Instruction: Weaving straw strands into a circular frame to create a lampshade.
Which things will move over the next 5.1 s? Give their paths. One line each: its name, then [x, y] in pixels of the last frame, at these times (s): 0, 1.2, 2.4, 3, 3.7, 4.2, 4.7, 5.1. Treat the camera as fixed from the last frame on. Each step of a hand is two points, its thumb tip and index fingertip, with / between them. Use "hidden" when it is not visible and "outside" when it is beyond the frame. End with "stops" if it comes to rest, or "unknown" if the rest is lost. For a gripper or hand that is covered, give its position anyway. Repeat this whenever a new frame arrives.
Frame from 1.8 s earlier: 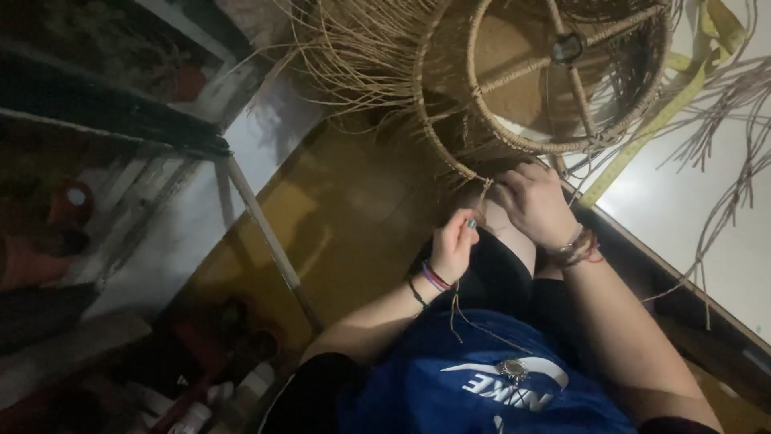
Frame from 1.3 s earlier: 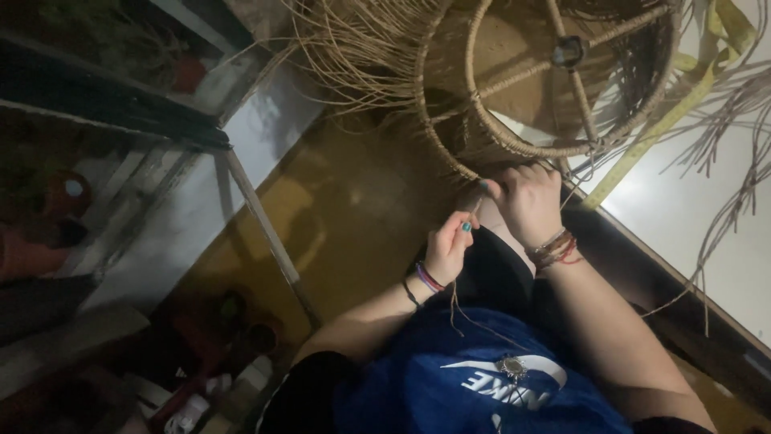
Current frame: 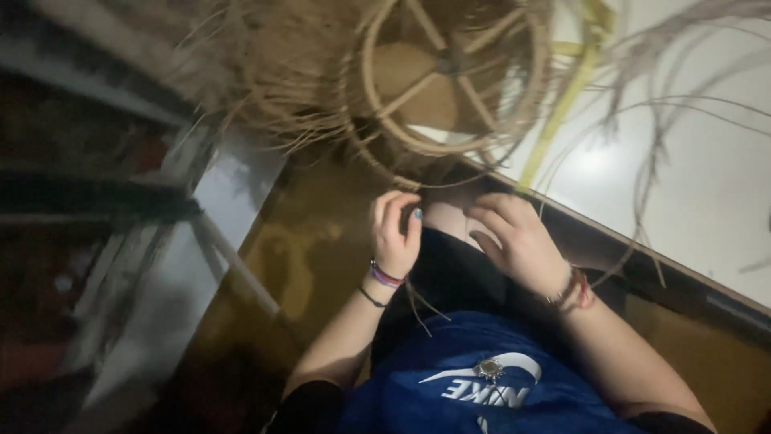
tan straw strand: hidden [615, 271] [542, 241] [551, 226] [518, 299] [521, 264] [455, 224] [473, 266]
left hand: [418, 210]/[420, 199] [500, 203]/[519, 185] [525, 182]/[554, 187] [492, 120]/[497, 110] [510, 235]/[509, 190] [498, 270]/[514, 270] [451, 201]/[460, 198] [443, 189]/[428, 161]
right hand: [476, 232]/[469, 211] outside [561, 262]/[545, 264] [588, 297]/[579, 305] [557, 313]/[549, 308] [540, 250]/[543, 270] [457, 240]/[454, 242] [466, 224]/[470, 239]

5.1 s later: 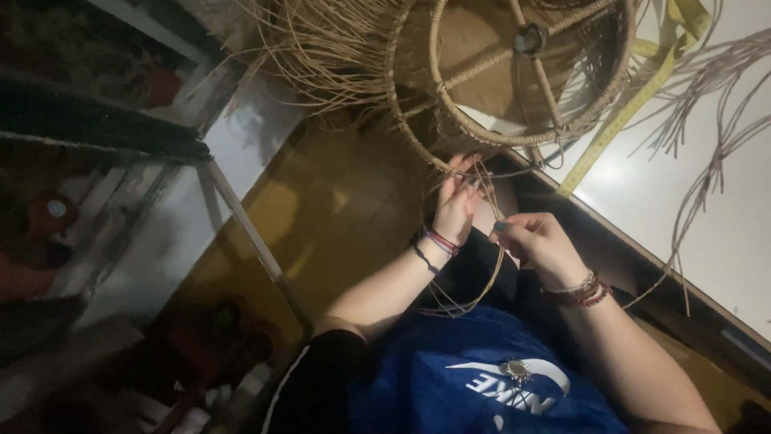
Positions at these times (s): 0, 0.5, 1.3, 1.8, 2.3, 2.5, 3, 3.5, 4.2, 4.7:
tan straw strand: [494, 272] [489, 260] [483, 179] [487, 220] [462, 260] [452, 253] [453, 250] [453, 244] [462, 249] [462, 246]
left hand: [474, 186]/[463, 154] [486, 198]/[489, 203] [488, 194]/[486, 190] [484, 195]/[488, 192] [465, 187]/[467, 179] [460, 200]/[467, 199] [456, 214]/[462, 205] [450, 216]/[465, 224] [462, 180]/[470, 184] [452, 178]/[458, 179]
right hand: [498, 229]/[498, 245] [496, 207]/[495, 209] [505, 196]/[500, 181] [501, 268]/[486, 244] [484, 186]/[483, 168] [484, 182]/[487, 174] [472, 184]/[481, 170] [460, 176]/[483, 177] [466, 181]/[468, 167] [477, 181]/[473, 175]

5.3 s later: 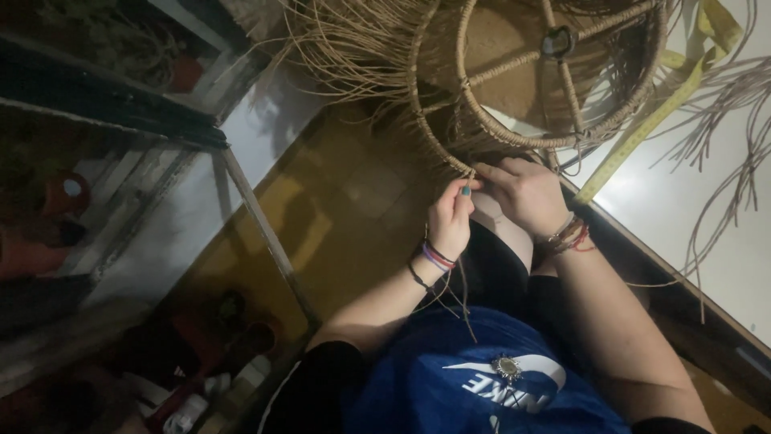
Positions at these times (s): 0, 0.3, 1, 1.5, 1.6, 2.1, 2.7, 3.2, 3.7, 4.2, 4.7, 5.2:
tan straw strand: [461, 259] [463, 259] [467, 247] [454, 250] [443, 261] [452, 212] stops
tan straw strand: [716, 199] [716, 199] [716, 199] [716, 199] [716, 199] [716, 199] outside [650, 265] [608, 354] [579, 348] [615, 345] [581, 237]
left hand: [467, 189]/[480, 186] [470, 194]/[477, 181] [463, 186]/[468, 182] [463, 189]/[469, 187] [459, 191]/[464, 188] [685, 267]/[718, 268] outside [643, 232]/[654, 246] [667, 253]/[684, 267] [694, 276]/[716, 281] [623, 174]/[647, 175] [593, 144]/[619, 144]
right hand: [491, 182]/[481, 169] [477, 182]/[483, 172] [478, 181]/[482, 178] [484, 183]/[485, 178] [502, 196]/[499, 183] [686, 304]/[689, 290] outside/[766, 321] outside outside/[764, 330] [664, 339]/[653, 339] [713, 338]/[685, 321] [654, 336]/[636, 339]

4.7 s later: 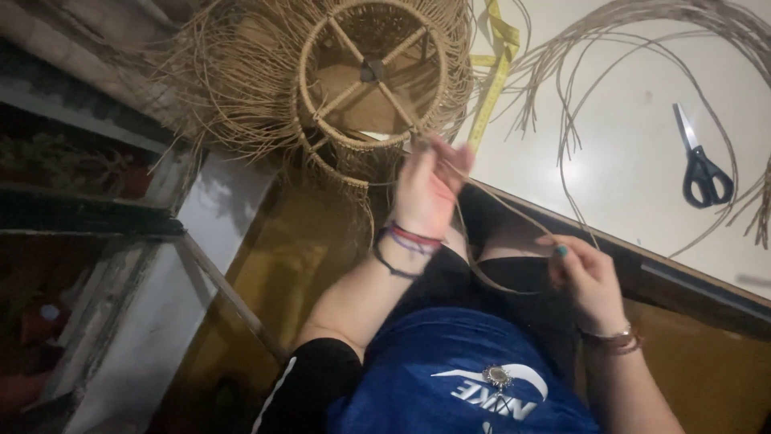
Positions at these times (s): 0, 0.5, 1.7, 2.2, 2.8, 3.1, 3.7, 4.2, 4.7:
tan straw strand: [530, 289] [472, 209] [438, 239] [425, 261] [432, 254] [427, 256] [402, 185] [405, 256] [379, 240]
left hand: [429, 145]/[440, 140] [400, 131]/[415, 125] [416, 231]/[425, 232] [387, 197]/[397, 190] [416, 205]/[417, 207] [415, 202]/[415, 200] [416, 200]/[414, 194] [398, 205]/[399, 197] [381, 225]/[392, 224]
right hand: [563, 249]/[543, 244] [530, 265]/[524, 274] [456, 207]/[443, 226] [411, 232]/[411, 244] [411, 206]/[412, 216] [411, 205]/[413, 198] [422, 212]/[422, 226] [415, 211]/[399, 196] [391, 183]/[395, 179]

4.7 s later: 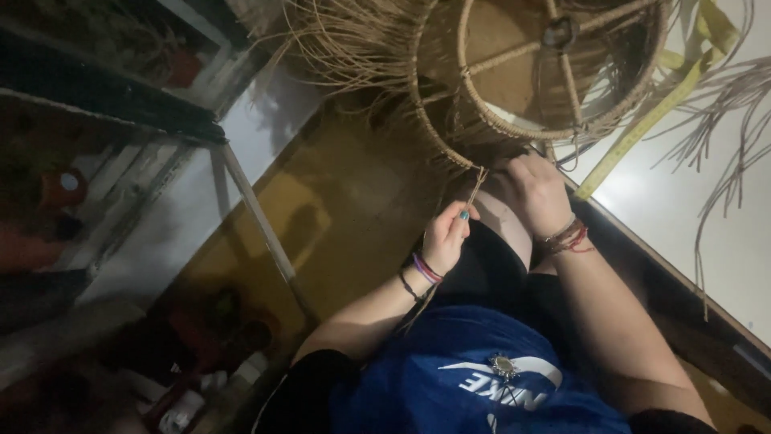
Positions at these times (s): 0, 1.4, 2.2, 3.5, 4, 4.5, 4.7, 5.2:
tan straw strand: [455, 231] [443, 224] [426, 230] [449, 201] [449, 201] [449, 201] hidden hidden
tan straw strand: hidden hidden hidden [753, 316] [724, 327] [634, 283] [620, 327] [607, 330]
left hand: [462, 215]/[476, 218] [445, 211]/[456, 226] [452, 199]/[454, 199] [711, 269]/[733, 274] [611, 253]/[625, 268] [632, 212]/[654, 209] [639, 203]/[666, 199] [622, 191]/[652, 185]
right hand: [497, 174]/[504, 172] [480, 175]/[489, 174] [498, 179]/[498, 170] outside/[744, 251] outside [647, 288]/[617, 312] [630, 292]/[618, 331] [613, 304]/[626, 339]

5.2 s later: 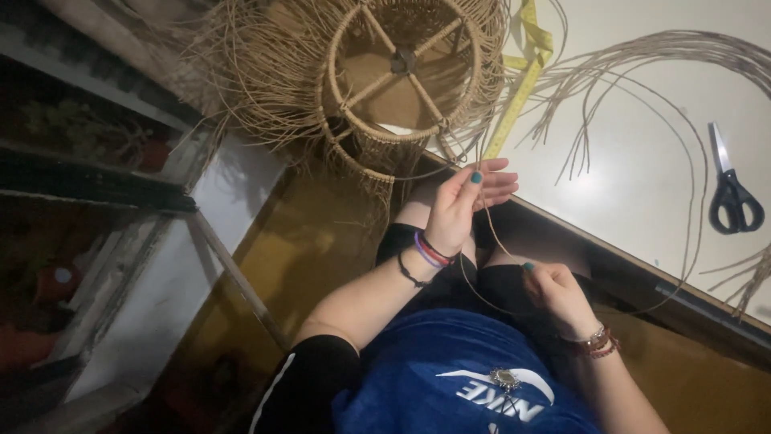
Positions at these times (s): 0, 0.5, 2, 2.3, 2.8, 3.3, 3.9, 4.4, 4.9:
tan straw strand: [512, 289] [516, 290] [412, 246] [477, 289] [424, 217] [456, 244] [447, 244] [408, 167] [435, 238]
left hand: [475, 170]/[501, 159] [476, 170]/[504, 167] [490, 283]/[490, 238] [467, 291]/[479, 297] [423, 199]/[436, 202] [419, 177]/[426, 163] [440, 193]/[441, 187] [431, 194]/[432, 187] [427, 186]/[428, 186]
right hand: [525, 269]/[539, 296] [531, 270]/[542, 295] [499, 288]/[512, 296] [483, 286]/[498, 302] [429, 240]/[428, 240] [442, 207]/[445, 220] [436, 193]/[444, 196] [435, 199]/[432, 183] [449, 260]/[436, 257]

